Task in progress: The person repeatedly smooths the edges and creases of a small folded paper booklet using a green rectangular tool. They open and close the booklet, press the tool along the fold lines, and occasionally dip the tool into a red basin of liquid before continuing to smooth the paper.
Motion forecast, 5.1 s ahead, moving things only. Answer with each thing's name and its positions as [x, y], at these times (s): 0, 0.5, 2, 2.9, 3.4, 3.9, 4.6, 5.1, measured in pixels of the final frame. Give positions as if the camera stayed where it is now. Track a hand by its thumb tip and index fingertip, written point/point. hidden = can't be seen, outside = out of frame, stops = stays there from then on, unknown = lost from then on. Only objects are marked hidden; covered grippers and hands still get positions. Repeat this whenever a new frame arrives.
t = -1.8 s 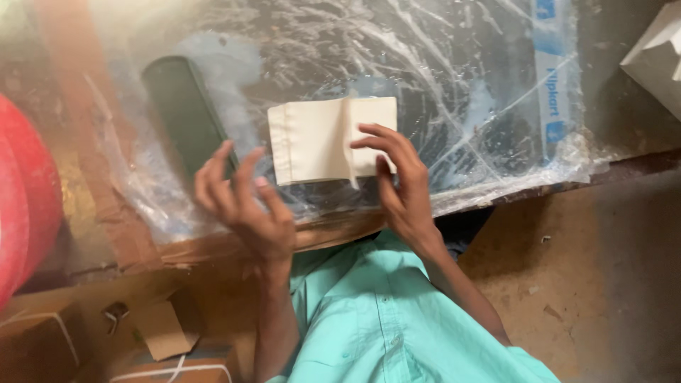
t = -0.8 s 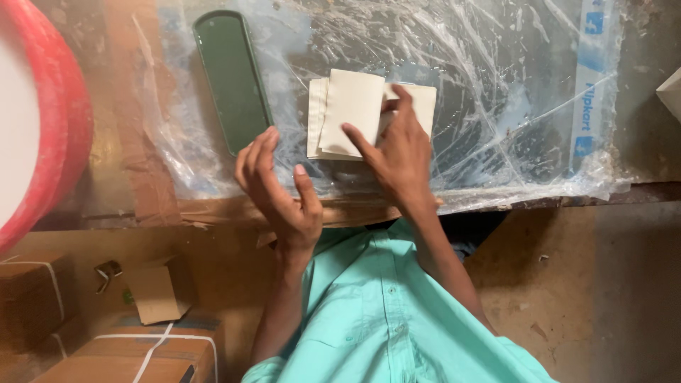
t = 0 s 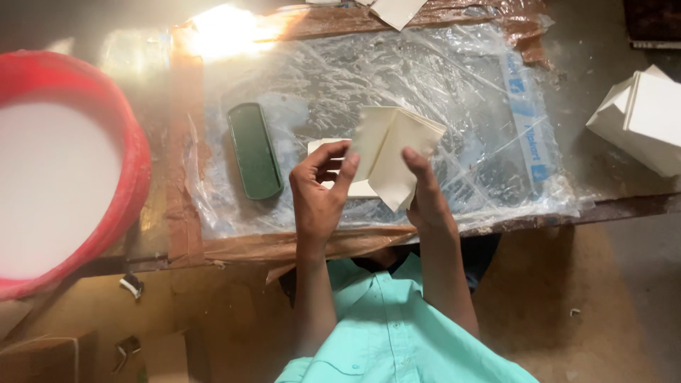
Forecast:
green rectangular tool: [254, 151] [254, 151] [254, 151] [363, 122] [370, 130] [299, 96] [224, 113] [224, 113]
folded white paper booklet: [396, 152] [369, 162] [356, 144] [360, 140] [356, 128] [356, 128] [345, 133] [331, 146]
left hand: [358, 154]/[353, 142] [339, 165]/[342, 150] [326, 160]/[315, 151] [372, 175]/[375, 125] [405, 199]/[386, 157] [317, 140]/[304, 100] [250, 183]/[255, 165] [246, 188]/[247, 175]
right hand: [408, 148]/[393, 130] [384, 173]/[403, 133] [382, 160]/[395, 147] [388, 167]/[402, 131] [315, 211]/[341, 183] [375, 179]/[409, 147] [349, 162]/[329, 150] [336, 162]/[372, 130]

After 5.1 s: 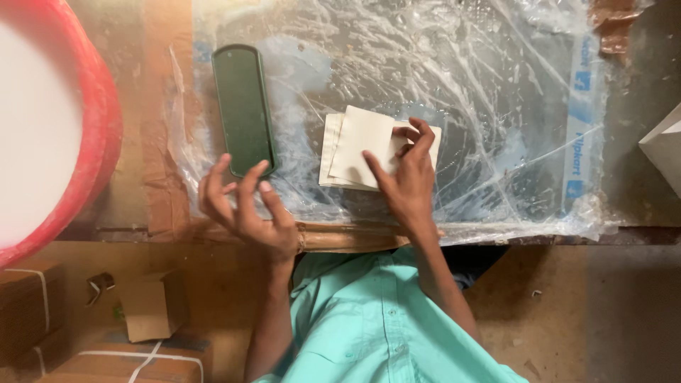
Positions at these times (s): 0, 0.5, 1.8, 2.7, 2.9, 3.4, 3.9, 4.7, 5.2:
folded white paper booklet: [372, 148] [404, 153] [475, 178] [476, 170] [473, 168] [470, 165] [447, 139] [468, 178] [504, 185]
loose white paper sheet: hidden hidden hidden hidden hidden hidden hidden [442, 102] [392, 71]
left hand: [262, 183]/[264, 165] [375, 132]/[376, 125] [445, 150]/[447, 152] [450, 143]/[445, 135] [449, 137]/[446, 134] [442, 137]/[437, 129] [442, 151]/[433, 143] [440, 153]/[422, 120] [383, 34]/outside
right hand: [365, 156]/[412, 125] [408, 140]/[400, 126] [465, 145]/[449, 109] [469, 138]/[458, 96] [466, 138]/[456, 98] [467, 137]/[462, 96] [436, 140]/[435, 120] [493, 155]/[473, 136] [568, 155]/[557, 145]

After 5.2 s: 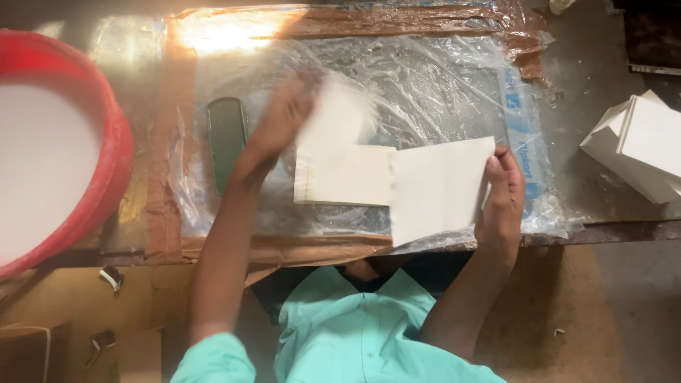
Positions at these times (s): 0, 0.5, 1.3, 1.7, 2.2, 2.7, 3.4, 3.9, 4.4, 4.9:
green rectangular tool: [228, 144] [228, 144] [228, 144] [257, 138] [294, 156] [451, 164] [255, 158] stops
folded white paper booklet: [441, 189] [387, 178] [357, 181] [360, 176] [360, 176] [353, 176] [361, 188] [364, 179] [361, 181] [366, 188]
left hand: [319, 94]/[320, 72] [360, 188]/[354, 201] [325, 184]/[307, 193] [281, 169]/[257, 129] [315, 187]/[306, 152] [455, 202]/[449, 161] [315, 194]/[308, 185] [396, 190]/[384, 184] [381, 188]/[375, 188] [316, 197]/[301, 199]
right hand: [491, 159]/[482, 153] [416, 181]/[429, 157] [381, 189]/[410, 155] [388, 196]/[402, 163] [339, 202]/[377, 150] [305, 240]/[323, 187] [386, 216]/[409, 190] [402, 208]/[396, 185] [388, 202]/[387, 183] [353, 200]/[347, 181]

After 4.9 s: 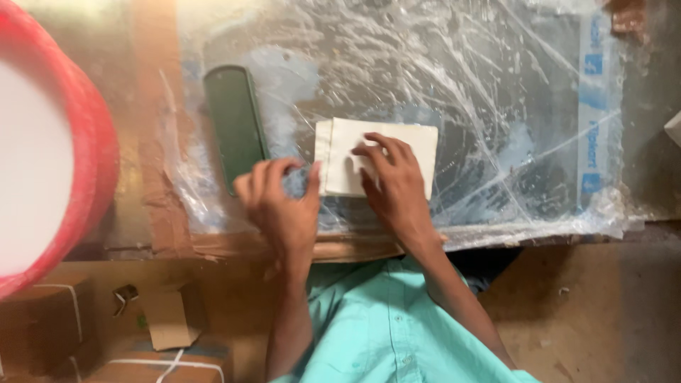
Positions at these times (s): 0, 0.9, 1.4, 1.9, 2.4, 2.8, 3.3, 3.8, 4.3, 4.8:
green rectangular tool: [237, 130] [236, 123] [277, 102] [258, 124] [341, 134] [469, 140] [213, 124] [214, 134] stops
folded white paper booklet: [381, 159] [383, 158] [383, 158] [383, 158] [383, 158] [366, 154] [374, 154] stops
left hand: [318, 169]/[298, 169] [283, 145]/[217, 105] [300, 138]/[288, 92] [293, 158]/[278, 114] [339, 169]/[336, 131] [461, 173]/[480, 130] [266, 158]/[259, 131] [272, 195]/[281, 168] [273, 190]/[278, 174] [336, 185]/[328, 143]
right hand: [364, 175]/[359, 152] [471, 182]/[508, 117] [530, 216]/[597, 168] [410, 188]/[442, 149] [355, 227]/[380, 163] [338, 219]/[368, 158] [406, 188]/[432, 158] [368, 161]/[348, 145] [413, 152]/[415, 128] [372, 169]/[403, 130]

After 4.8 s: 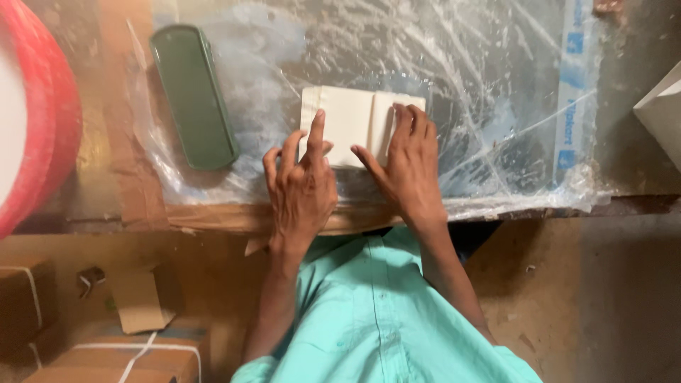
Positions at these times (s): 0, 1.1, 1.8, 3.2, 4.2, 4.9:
green rectangular tool: [194, 97] [351, 94] [456, 125] [215, 117] stops
folded white paper booklet: [368, 129] [383, 141] [369, 131] [374, 136] [370, 143] [377, 141]
left hand: [324, 160]/[318, 113] [360, 125]/[374, 78] [452, 165]/[467, 121] [243, 173]/[242, 153] [221, 193]/[232, 170] [234, 199]/[240, 178]
right hand: [362, 144]/[397, 104] [412, 164]/[448, 118] [324, 205]/[337, 181] [408, 137]/[404, 121] [362, 164]/[351, 138] [367, 153]/[393, 134]

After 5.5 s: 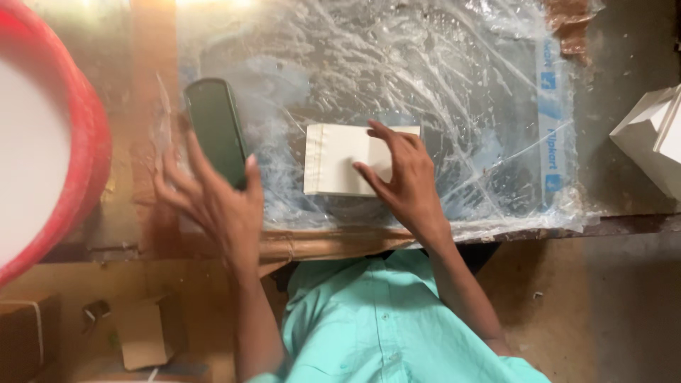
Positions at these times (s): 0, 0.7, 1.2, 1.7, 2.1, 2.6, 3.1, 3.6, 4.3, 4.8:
green rectangular tool: [218, 136] [253, 132] [476, 137] [227, 106] [212, 132] stops
folded white paper booklet: [367, 160] [369, 149] [360, 140] [371, 144] [361, 147] [362, 146] [358, 160] [432, 144] [465, 163] [454, 163]
left hand: [248, 163]/[206, 137] [289, 161]/[272, 122] [464, 171]/[489, 133] [260, 129]/[239, 92] [247, 180]/[232, 156] [228, 187]/[214, 168] [282, 190]/[269, 163] [364, 212]/[345, 128] [438, 189]/[441, 184] [436, 179]/[434, 177]
right hand: [362, 163]/[375, 118] [366, 189]/[397, 139] [319, 211]/[335, 171] [397, 194]/[423, 162] [366, 168]/[343, 155] [339, 148]/[371, 126] [325, 175]/[360, 150] [446, 177]/[460, 154] [478, 186]/[480, 152] [467, 174]/[472, 143]

